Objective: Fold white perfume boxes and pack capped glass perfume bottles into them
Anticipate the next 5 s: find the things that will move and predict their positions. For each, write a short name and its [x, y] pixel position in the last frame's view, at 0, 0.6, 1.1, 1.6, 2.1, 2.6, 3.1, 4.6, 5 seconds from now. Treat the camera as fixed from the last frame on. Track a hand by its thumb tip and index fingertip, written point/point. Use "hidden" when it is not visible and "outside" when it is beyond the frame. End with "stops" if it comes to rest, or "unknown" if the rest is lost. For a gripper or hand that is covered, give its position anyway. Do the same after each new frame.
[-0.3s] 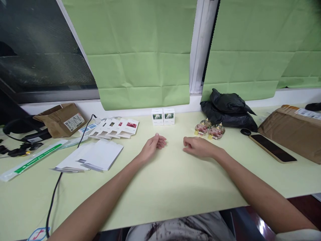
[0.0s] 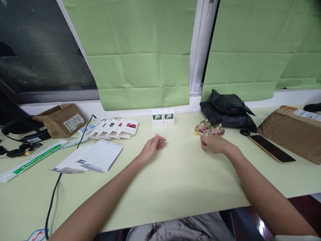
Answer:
white perfume box with white flower picture: [157, 118] [157, 118] [157, 118] [157, 118] [157, 119] [163, 136] [171, 147] [167, 143] [167, 144]
left hand: [159, 135]/[166, 141] [160, 134]/[166, 141] [162, 136]/[166, 142] [159, 122]/[147, 112] [159, 120]/[152, 113] [164, 142]/[161, 134] [169, 152]/[176, 138] [173, 153]/[168, 136] [171, 151]/[170, 135]
right hand: [206, 146]/[206, 146] [218, 146]/[214, 142] [213, 144]/[215, 142] [197, 146]/[203, 148] [189, 146]/[196, 147] [178, 142]/[177, 139] [176, 144]/[174, 141] [177, 143]/[181, 152] [175, 146]/[177, 148]

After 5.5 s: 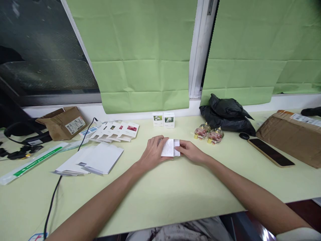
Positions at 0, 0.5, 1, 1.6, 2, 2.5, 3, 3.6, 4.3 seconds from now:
white perfume box with white flower picture: [167, 148] [164, 145] [159, 146] [158, 145] [158, 144] [151, 142] [154, 134] [163, 137] [166, 138]
left hand: [173, 159]/[170, 139] [171, 157]/[168, 139] [163, 156]/[161, 142] [163, 153]/[160, 140] [163, 151]/[160, 137] [155, 149]/[153, 137] [145, 127]/[157, 127] [163, 140]/[166, 132] [165, 143]/[167, 135]
right hand: [175, 148]/[174, 148] [184, 145]/[184, 146] [188, 149]/[191, 150] [189, 145]/[190, 146] [190, 139]/[191, 142] [183, 144]/[185, 143] [180, 142]/[179, 144] [178, 142]/[176, 138] [180, 149]/[176, 143]

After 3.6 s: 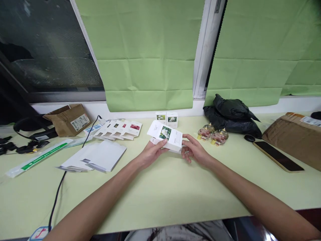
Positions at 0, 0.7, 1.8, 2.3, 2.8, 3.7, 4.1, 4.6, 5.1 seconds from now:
white perfume box with white flower picture: [167, 136] [170, 138] [170, 140] [172, 141] [175, 142] [139, 128] stops
white cardboard insert: [176, 151] [176, 151] [176, 151] [176, 151] [176, 151] [176, 151] [181, 145] [180, 159] [179, 158]
left hand: [167, 140]/[169, 131] [168, 142]/[170, 134] [166, 137]/[167, 136] [168, 141]/[170, 139] [168, 141]/[170, 139] [136, 124]/[132, 123] [172, 140]/[170, 133] [171, 161]/[177, 157] [172, 161]/[176, 155]
right hand: [181, 142]/[179, 138] [183, 149]/[179, 143] [180, 144]/[177, 143] [181, 142]/[181, 144] [182, 141]/[180, 141] [187, 138]/[185, 140] [188, 140]/[187, 143] [181, 148]/[178, 141] [177, 151]/[174, 142]

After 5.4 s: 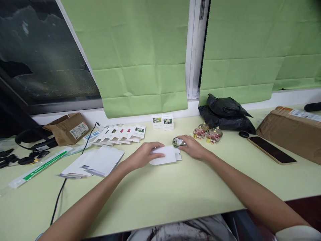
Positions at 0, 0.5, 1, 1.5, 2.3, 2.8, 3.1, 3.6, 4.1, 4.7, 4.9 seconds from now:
white cardboard insert: [165, 155] [169, 154] [161, 153] [115, 157] [114, 160] stops
round glass perfume bottle with white flower label: [178, 142] [179, 141] [180, 140] [179, 142] [178, 144] [171, 151] [171, 153] [172, 152] [170, 151] [170, 155] [172, 154]
clear bottle cap: hidden hidden hidden hidden [185, 144] [175, 143] [174, 144] [182, 135] [181, 149] stops
left hand: [164, 154]/[166, 150] [169, 163]/[169, 152] [158, 147]/[160, 155] [110, 152]/[108, 153] [171, 154]/[168, 140] [175, 153]/[172, 147] [177, 155]/[174, 151] [176, 155]/[174, 151] [174, 152]/[173, 148] [174, 153]/[173, 156] [174, 151]/[175, 154]
right hand: [179, 147]/[176, 138] [180, 146]/[178, 138] [182, 143]/[176, 135] [182, 144]/[179, 136] [180, 151]/[176, 138] [175, 150]/[172, 140] [176, 146]/[173, 146] [182, 137]/[179, 135] [181, 146]/[174, 137] [178, 150]/[174, 150] [180, 148]/[176, 149]

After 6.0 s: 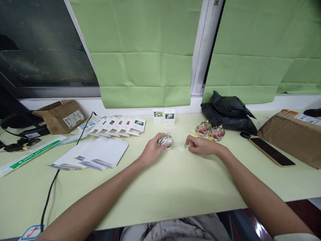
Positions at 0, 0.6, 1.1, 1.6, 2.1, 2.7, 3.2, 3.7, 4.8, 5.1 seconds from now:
round glass perfume bottle with white flower label: [166, 141] [174, 144] [197, 136] [197, 135] [199, 131] stops
clear bottle cap: [184, 145] [184, 145] [184, 145] [184, 145] [187, 142] [194, 137] stops
small silver bottle cap: [188, 145] [189, 146] [189, 147] [189, 147] [189, 147] [189, 147] [189, 147] [189, 147] [199, 138] [198, 137]
left hand: [169, 142]/[168, 137] [179, 148]/[177, 141] [169, 140]/[168, 133] [169, 141]/[168, 135] [169, 143]/[169, 136] [170, 144]/[170, 137] [170, 145]/[170, 137] [170, 145]/[170, 137] stops
right hand: [191, 148]/[188, 145] [181, 141]/[180, 140] [198, 129]/[200, 131] [198, 128]/[199, 128] [187, 142]/[188, 143] [195, 138]/[193, 138] [198, 136]/[196, 137] [198, 134]/[197, 135] [201, 139]/[202, 138] [201, 139]/[201, 138]

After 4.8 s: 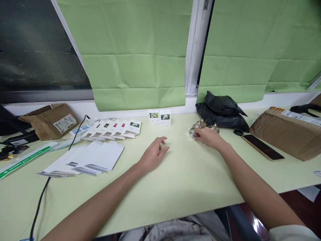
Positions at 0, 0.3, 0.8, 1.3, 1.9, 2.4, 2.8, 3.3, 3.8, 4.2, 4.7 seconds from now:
white perfume box with white flower picture: [166, 118] [166, 118] [166, 118] [166, 118] [165, 117] [166, 117] [170, 127] [171, 140] [167, 146] stops
left hand: [167, 147]/[167, 140] [167, 147]/[167, 140] [167, 147]/[168, 142] [167, 147]/[167, 140] [164, 120]/[163, 112] [165, 121]/[165, 114] [171, 131]/[170, 125] [176, 153]/[171, 131] [168, 154]/[169, 135] [170, 161]/[166, 140] [171, 160]/[168, 140]
right hand: [197, 138]/[198, 138] [197, 138]/[197, 137] [196, 130]/[199, 128] [196, 129]/[198, 128] [192, 126]/[193, 125] [191, 127]/[192, 125] [186, 132]/[184, 129] [178, 139]/[177, 136] [174, 144]/[172, 141] stops

